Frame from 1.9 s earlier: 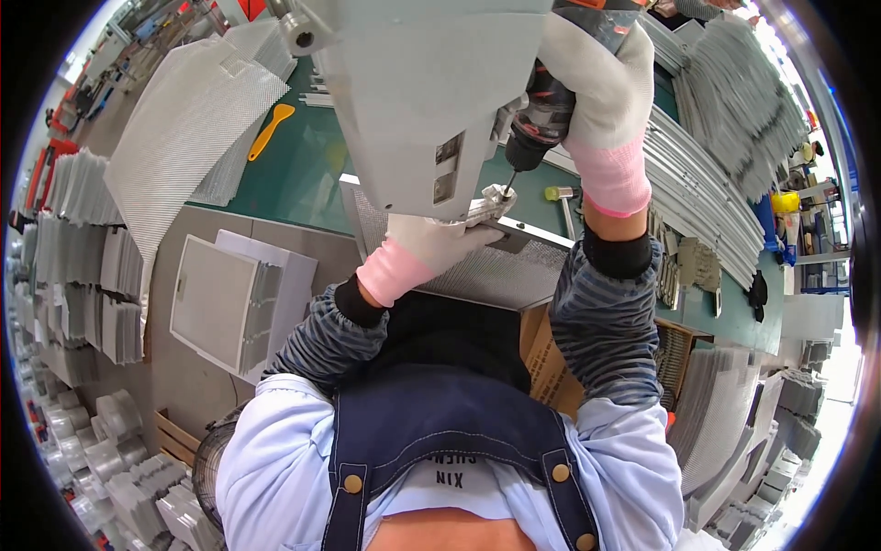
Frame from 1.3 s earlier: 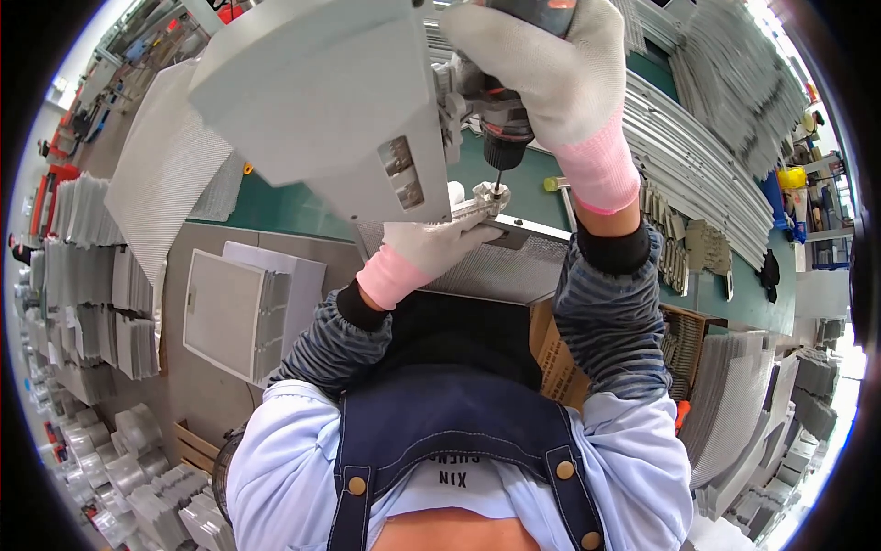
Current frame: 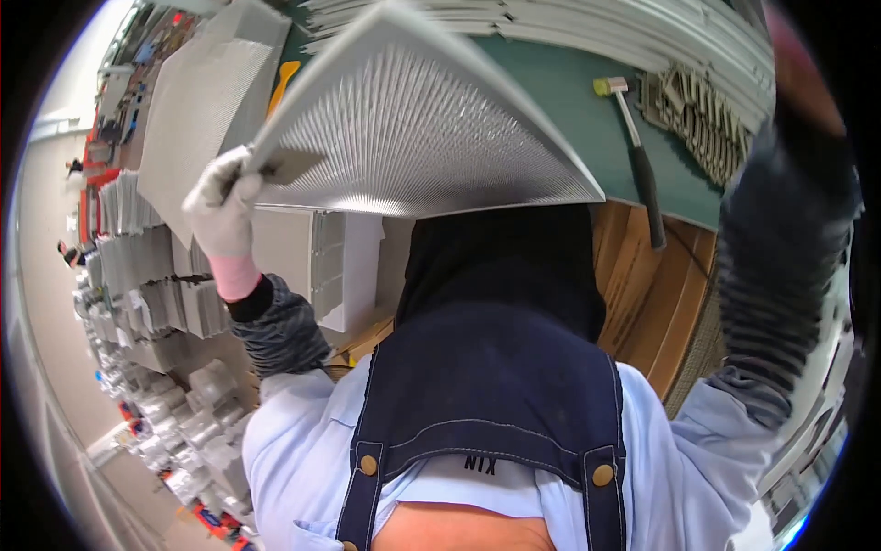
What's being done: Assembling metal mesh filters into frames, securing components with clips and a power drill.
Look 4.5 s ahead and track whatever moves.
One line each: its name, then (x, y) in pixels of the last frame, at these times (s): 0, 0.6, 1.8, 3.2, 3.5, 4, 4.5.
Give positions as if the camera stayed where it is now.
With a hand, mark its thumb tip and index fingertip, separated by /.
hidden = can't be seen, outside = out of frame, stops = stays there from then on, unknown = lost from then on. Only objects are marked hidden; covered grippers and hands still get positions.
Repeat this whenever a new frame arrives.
framed metal mesh filter: (413, 145) (479, 55) (397, 55) (479, 190) (481, 195) (467, 192) (241, 238)
small mallet with black handle: (635, 152) (635, 152) (635, 152) (467, 77) (593, 116) hidden hidden
left hand: (241, 187)/(229, 167) (189, 129)/(173, 86) (295, 144)/(302, 124) (388, 107)/(390, 76) (366, 124)/(382, 92) (386, 107)/(395, 78) (246, 332)/(248, 326)
right hand: (742, 94)/(714, 55) (680, 118)/(679, 106) (638, 128)/(640, 115) (442, 87)/(435, 82) (554, 102)/(542, 88) (648, 201)/(650, 173) (401, 157)/(364, 132)

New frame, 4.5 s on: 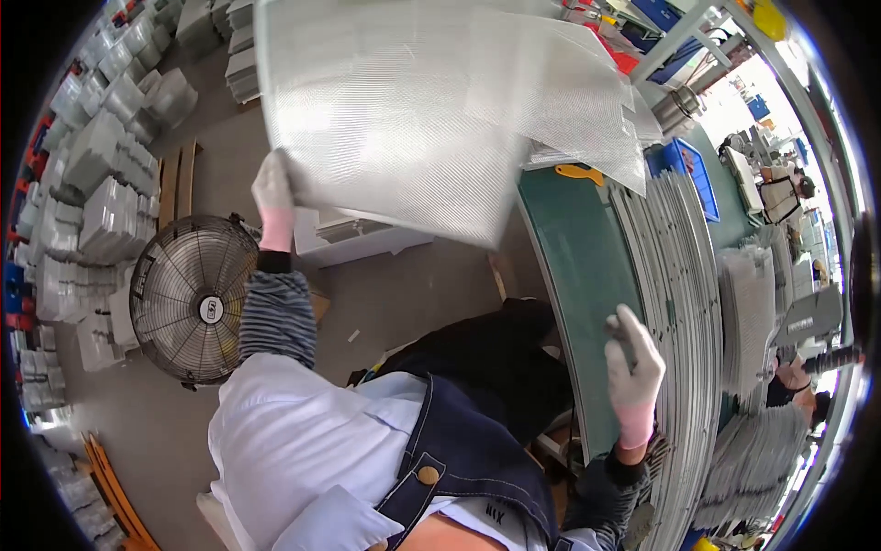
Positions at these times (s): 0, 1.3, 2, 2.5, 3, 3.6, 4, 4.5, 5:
framed metal mesh filter: (392, 117) (411, 171) stops
notched metal mesh sheet: hidden outside (574, 65) (597, 346) (609, 340) (595, 350) (584, 349) (597, 361) (575, 335)
notched metal mesh sheet: hidden hidden hidden hidden hidden (740, 456) (589, 364) (597, 363) (575, 335)
left hand: (275, 154)/(275, 149) outside (459, 69)/(478, 41) (640, 251)/(638, 261) (644, 261)/(652, 264) (634, 243)/(642, 252) (634, 232)/(631, 252) (640, 261)/(645, 262) (629, 236)/(634, 241)
right hand: (615, 343)/(623, 310) (736, 335)/(751, 321) (752, 346)/(753, 343) (742, 355)/(747, 345) (750, 406)/(763, 401) (705, 486)/(710, 478) (633, 413)/(638, 398) (624, 410)/(630, 397) outside

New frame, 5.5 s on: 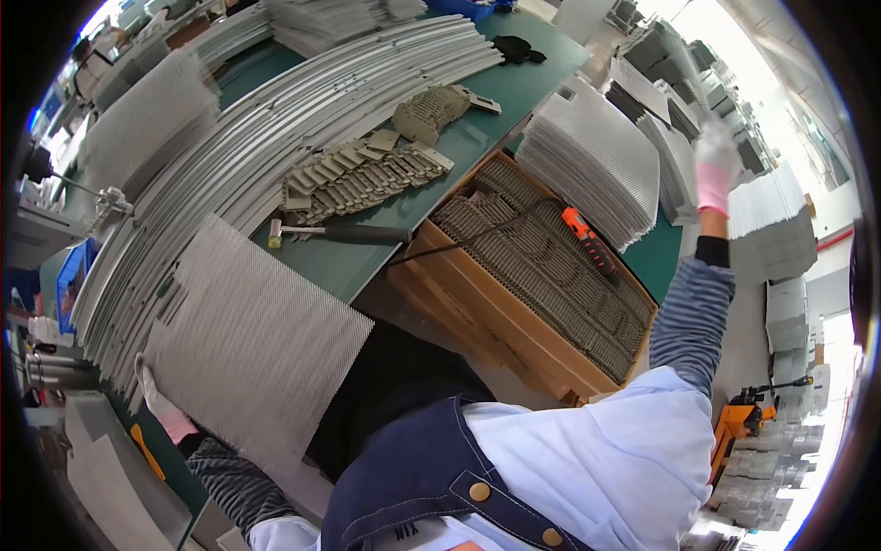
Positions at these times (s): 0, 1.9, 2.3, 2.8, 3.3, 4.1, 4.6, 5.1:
notched metal mesh sheet: (251, 342) (257, 354) (263, 361) (213, 371) (292, 432) (313, 388) (305, 397) (307, 409)
notched metal mesh sheet: (692, 83) (237, 373) (242, 382) hidden hidden hidden hidden hidden
gray-beige plastic latch handle: hidden hidden hidden hidden hidden (430, 104) (389, 85) (215, 326)
left hand: (136, 372)/(138, 353) (153, 363)/(153, 346) (162, 357)/(152, 342) (115, 403)/(109, 390) (183, 443)/(176, 426) (253, 362)/(249, 356) (262, 354)/(239, 326) (268, 365)/(256, 325)
right hand: (693, 128)/(695, 123) (277, 255)/(267, 243) (283, 254)/(273, 244) (275, 319)/(268, 297) (405, 348)/(385, 338) (387, 137)/(369, 129) (386, 94)/(378, 85) (228, 312)/(221, 309)

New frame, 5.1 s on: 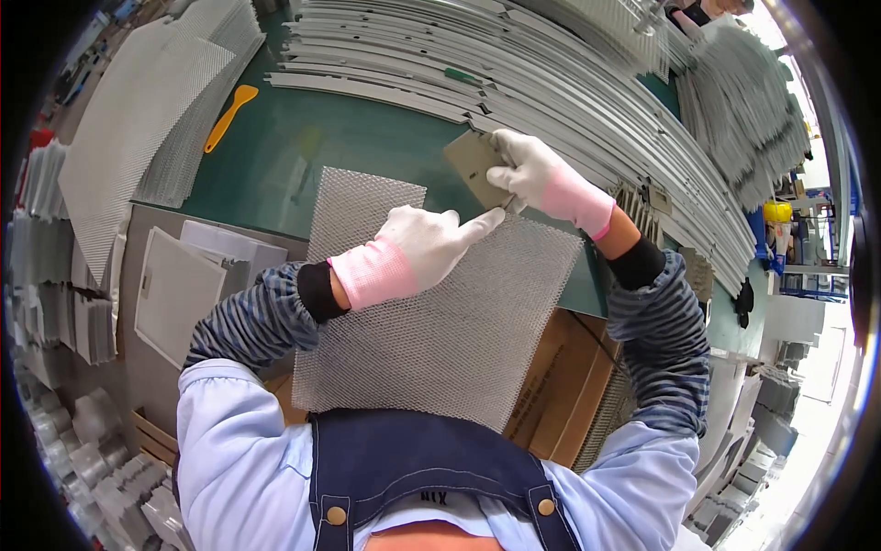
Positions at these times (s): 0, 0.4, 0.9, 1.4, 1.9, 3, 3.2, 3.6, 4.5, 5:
notched metal mesh sheet: (427, 310) (426, 309) (430, 314) (414, 312) (438, 306) (446, 306) (436, 333) (431, 339) (402, 358) (419, 388)
gray-beige plastic latch handle: (479, 168) (465, 194) (463, 214) (451, 213) (463, 223) (540, 248) (542, 291) (547, 311) (492, 326) (474, 349)
long aluminum frame strip: hidden hidden hidden hidden hidden (724, 229) (443, 114) (357, 113) (407, 234) (455, 279)
left hand: (451, 243)/(496, 215) (423, 199)/(447, 176) (411, 213)/(417, 198) (421, 183)/(434, 176) (301, 171)/(322, 175) (371, 172)/(389, 129) (364, 202)/(393, 150) (363, 207)/(389, 145) (274, 245)/(296, 173) (209, 265)/(214, 212)
right hand: (493, 175)/(481, 160) (480, 198)/(462, 186) (481, 212)/(460, 198) (461, 251)/(457, 207) (631, 137)/(629, 132) (744, 271)/(743, 245) (716, 242)/(700, 219) (524, 181)/(495, 162) (567, 294)/(537, 254) (593, 325)/(569, 283)

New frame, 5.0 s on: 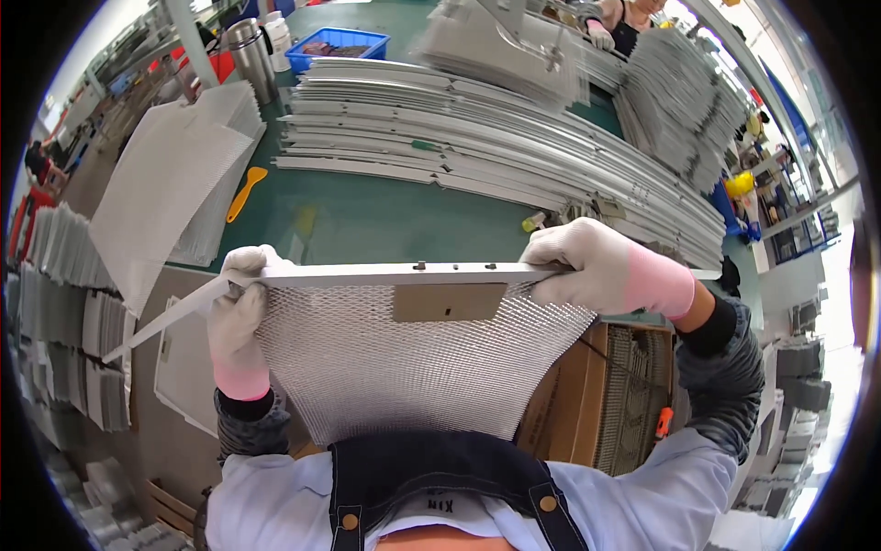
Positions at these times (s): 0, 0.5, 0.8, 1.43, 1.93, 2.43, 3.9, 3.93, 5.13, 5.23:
notched metal mesh sheet: (420, 358) (437, 352) (436, 349) (411, 344) (432, 309) (432, 326) (294, 193) (289, 188) (275, 52) (245, 79)
gray-beige plastic latch handle: (447, 300) (424, 286) (425, 288) (497, 267) (488, 233) (449, 235) (260, 59) (254, 52) hidden hidden
long aluminum frame strip: (434, 273) (436, 254) (429, 257) (432, 208) (450, 198) (451, 217) (262, 40) (255, 33) hidden (36, 177)
left hand: (258, 282)/(261, 246) (249, 247)/(266, 225) (236, 254)/(255, 229) (324, 234)/(304, 207) (338, 389)/(340, 390) (328, 290)/(342, 285) (161, 249)/(177, 236) (157, 244)/(174, 230) (179, 220)/(161, 202) (105, 194)/(117, 174)
right hand: (546, 294)/(521, 269) (583, 283)/(564, 273) (587, 291)/(568, 256) (500, 242)/(484, 198) (481, 212)/(473, 192) (539, 243)/(537, 242) (446, 224)/(423, 218) (450, 212)/(424, 204) outside (490, 76)/(492, 62)

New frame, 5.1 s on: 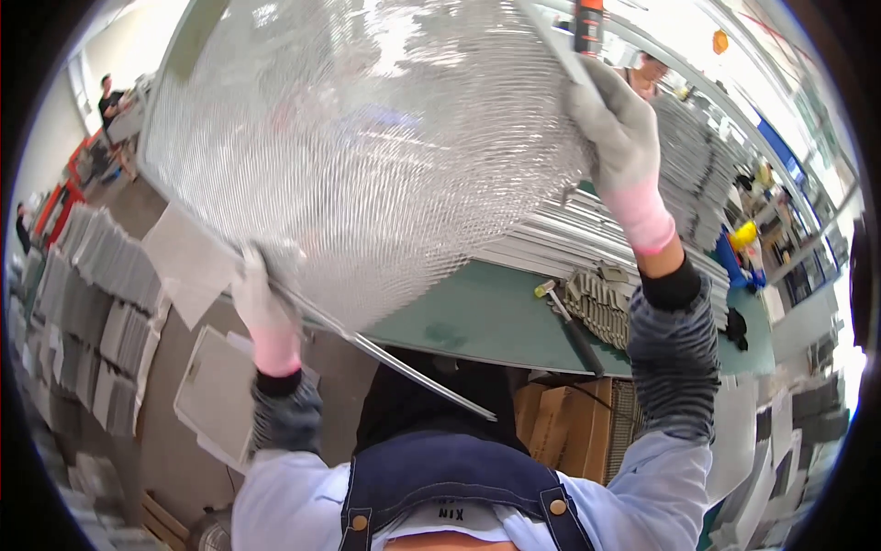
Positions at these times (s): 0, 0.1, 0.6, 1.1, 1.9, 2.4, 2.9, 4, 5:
notched metal mesh sheet: (365, 145) (334, 156) (428, 372) (461, 362) (432, 354) (427, 367) (437, 257) (406, 369) (473, 360)
gray-beige plastic latch handle: (197, 34) (244, 77) (548, 372) (561, 383) (524, 365) (517, 365) hidden hidden hidden
long aluminum frame strip: (172, 55) (140, 171) (564, 376) (574, 383) (536, 365) (531, 366) (368, 195) (319, 383) (362, 388)
left hand: (259, 253)/(241, 235) (194, 212)/(202, 199) (418, 275)/(412, 268) (384, 284)/(381, 271) (363, 273)/(367, 267) (356, 278)/(358, 247) (251, 169)/(273, 144) (331, 311)/(356, 275) (478, 302)/(475, 292)
right hand: (564, 92)/(560, 52) (509, 175)/(511, 161) (464, 298)/(443, 247) (460, 275)/(466, 272) (401, 267)/(411, 272) (430, 320)/(412, 273) (532, 300)/(531, 270) (574, 244)/(541, 226) (560, 303)/(584, 267)

